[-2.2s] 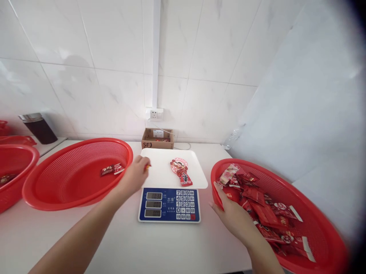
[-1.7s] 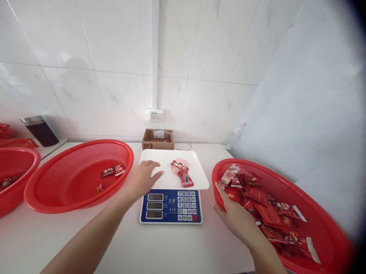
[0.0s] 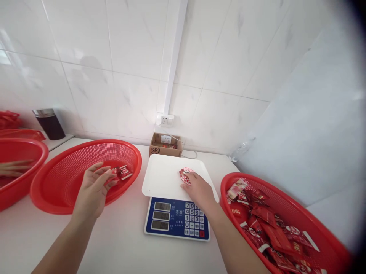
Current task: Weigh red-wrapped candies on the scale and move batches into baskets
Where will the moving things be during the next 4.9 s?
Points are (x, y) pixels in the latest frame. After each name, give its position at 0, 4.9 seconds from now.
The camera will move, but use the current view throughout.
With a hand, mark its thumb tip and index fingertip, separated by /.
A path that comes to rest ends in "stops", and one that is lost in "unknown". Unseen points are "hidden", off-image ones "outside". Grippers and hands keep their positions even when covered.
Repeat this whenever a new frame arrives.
round pink-and-white snack packet: (186, 176) (88, 186)
left hand: (112, 170)/(103, 162) (135, 193)/(133, 183)
right hand: (185, 183)/(185, 174) (242, 191)/(237, 188)

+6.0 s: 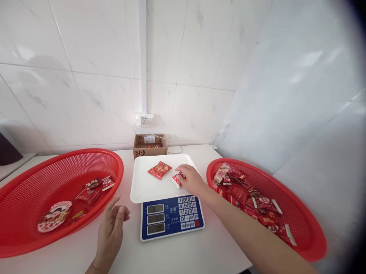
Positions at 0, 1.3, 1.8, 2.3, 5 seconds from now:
small red-and-white candy packet: (178, 180) (176, 171) stops
right hand: (179, 176)/(174, 170) (215, 196)/(211, 185) unknown

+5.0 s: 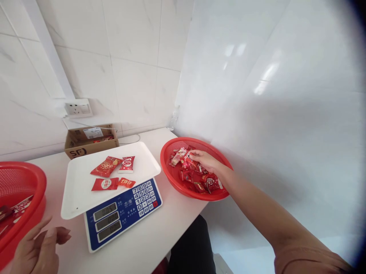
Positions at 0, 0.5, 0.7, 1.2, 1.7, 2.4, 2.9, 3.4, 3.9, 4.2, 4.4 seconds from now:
slim orange-red candy packet: (126, 183) (126, 183) (126, 183) (126, 183) (126, 183) (126, 183) (124, 186) (135, 183) (118, 180) (128, 179) (153, 169)
red snack packet with black lettering: (188, 158) (193, 158) (194, 159) (140, 164) (108, 178) (108, 178) (108, 178) (108, 178) (108, 178) (116, 182) (122, 179)
right hand: (190, 156)/(186, 153) (195, 158)/(193, 153) (195, 160)/(193, 157) (142, 165)/(138, 160) (143, 175)/(140, 167) (170, 185)/(168, 176) (125, 194)/(120, 185) (131, 185)/(127, 184) (117, 182)/(111, 183) (126, 182)/(121, 179) (148, 174)/(147, 168)

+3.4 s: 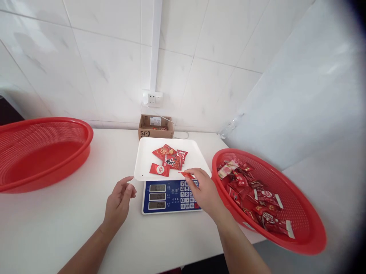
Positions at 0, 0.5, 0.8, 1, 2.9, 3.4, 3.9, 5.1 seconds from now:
slim orange-red candy packet: (188, 175) (172, 166) (182, 169) (208, 170) hidden hidden hidden hidden
red snack packet with black lettering: (172, 162) (172, 162) (174, 167) (177, 168) stops
right hand: (187, 176)/(183, 173) (174, 168)/(169, 166) (183, 171)/(178, 167) (206, 173)/(204, 167) (256, 189)/(254, 183) (225, 167)/(225, 164) (227, 170)/(227, 165) (233, 167)/(232, 166)

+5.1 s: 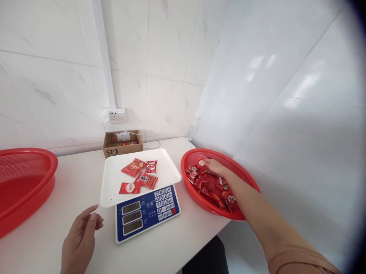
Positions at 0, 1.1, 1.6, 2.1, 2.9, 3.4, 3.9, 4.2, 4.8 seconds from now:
left hand: (96, 214)/(97, 208) (96, 215)/(97, 208) (97, 214)/(98, 208) (97, 215)/(98, 208) (93, 215)/(97, 209) (99, 217)/(99, 208) (186, 218)/(190, 201) (160, 269)/(169, 250) (83, 220)/(74, 196)
right hand: (200, 165)/(199, 164) (204, 166)/(205, 164) (207, 167)/(207, 164) (201, 168)/(201, 164) (148, 173)/(140, 166) (190, 202)/(185, 189) (192, 198)/(187, 188) (192, 199)/(187, 188) (192, 200)/(191, 183)

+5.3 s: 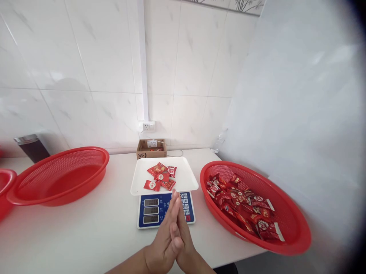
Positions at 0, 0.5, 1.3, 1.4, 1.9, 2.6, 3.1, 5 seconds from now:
red packet with small round logo: (162, 177) (163, 177) (166, 177) (166, 177) (165, 177) (157, 186) hidden hidden
left hand: (179, 239)/(177, 202) (161, 180)/(164, 175) (162, 179)/(164, 181) (162, 178)/(164, 181) (161, 175)/(164, 177) (155, 182)/(159, 168) (162, 179)/(164, 168) unknown
right hand: (173, 223)/(179, 198) (165, 191)/(163, 184) (171, 195)/(168, 187) (172, 195)/(169, 187) (172, 188)/(171, 175) (174, 189)/(173, 191) (177, 187)/(176, 186) (246, 203)/(236, 190)

